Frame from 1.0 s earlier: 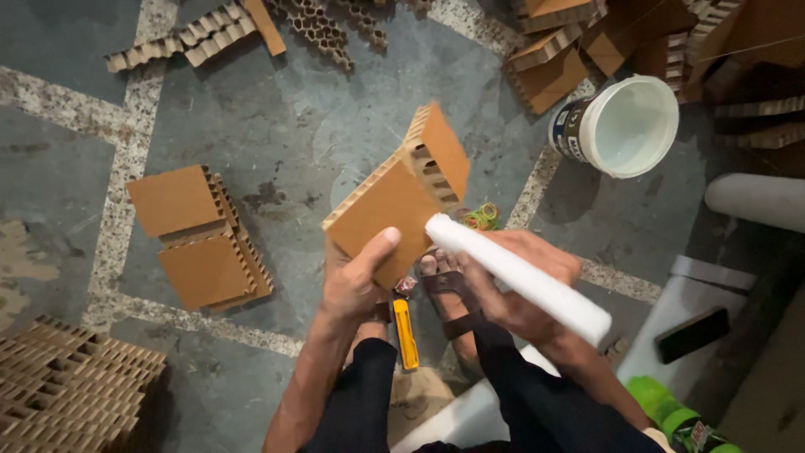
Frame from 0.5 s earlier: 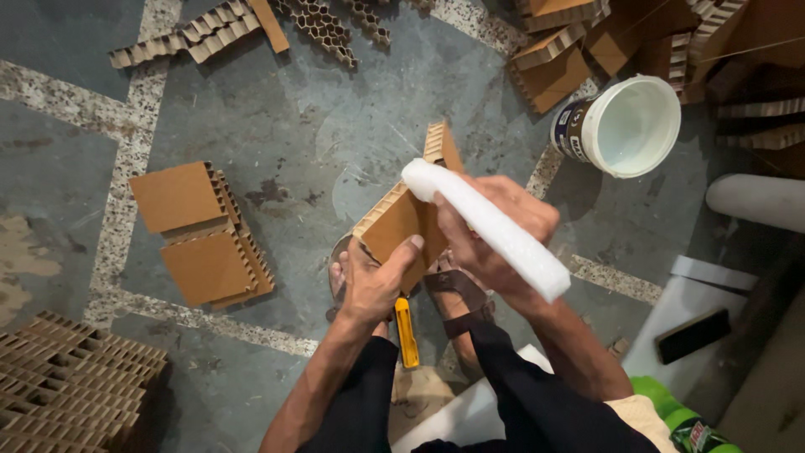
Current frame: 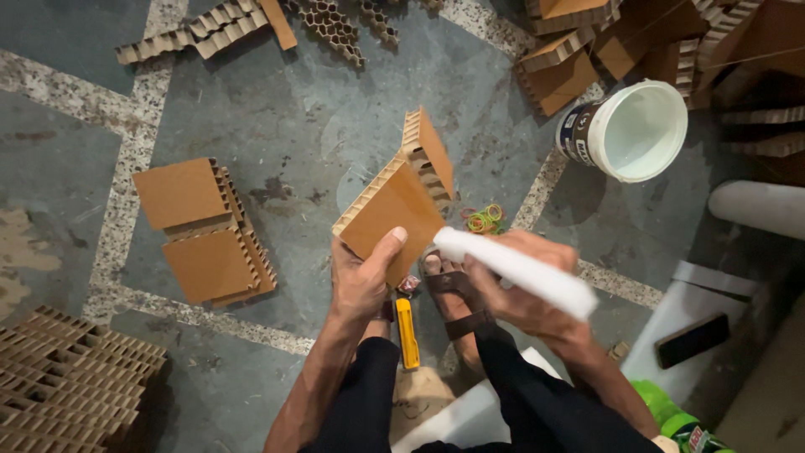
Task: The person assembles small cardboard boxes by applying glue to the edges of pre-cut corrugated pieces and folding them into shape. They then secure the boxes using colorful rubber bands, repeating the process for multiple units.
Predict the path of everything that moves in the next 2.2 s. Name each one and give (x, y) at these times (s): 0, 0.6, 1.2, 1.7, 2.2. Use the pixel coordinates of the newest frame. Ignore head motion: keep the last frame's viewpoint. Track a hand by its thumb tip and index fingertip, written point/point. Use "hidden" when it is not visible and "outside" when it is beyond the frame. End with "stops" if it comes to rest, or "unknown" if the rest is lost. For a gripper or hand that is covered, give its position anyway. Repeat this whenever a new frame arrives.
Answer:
folded brown honeycomb cardboard piece: (400, 198) (400, 191) (407, 63) stops
white foam glue applicator: (516, 271) (515, 259) (665, 221) (673, 149) (723, 148)
left hand: (398, 231)/(399, 212) (399, 220)/(400, 196) (270, 250)/(156, 250) (247, 276)/(155, 281) (185, 294)/(179, 266)
right hand: (467, 255)/(476, 242) (474, 252)/(481, 240) (607, 207)/(628, 198) (632, 156)/(661, 141) (692, 152)/(700, 156)

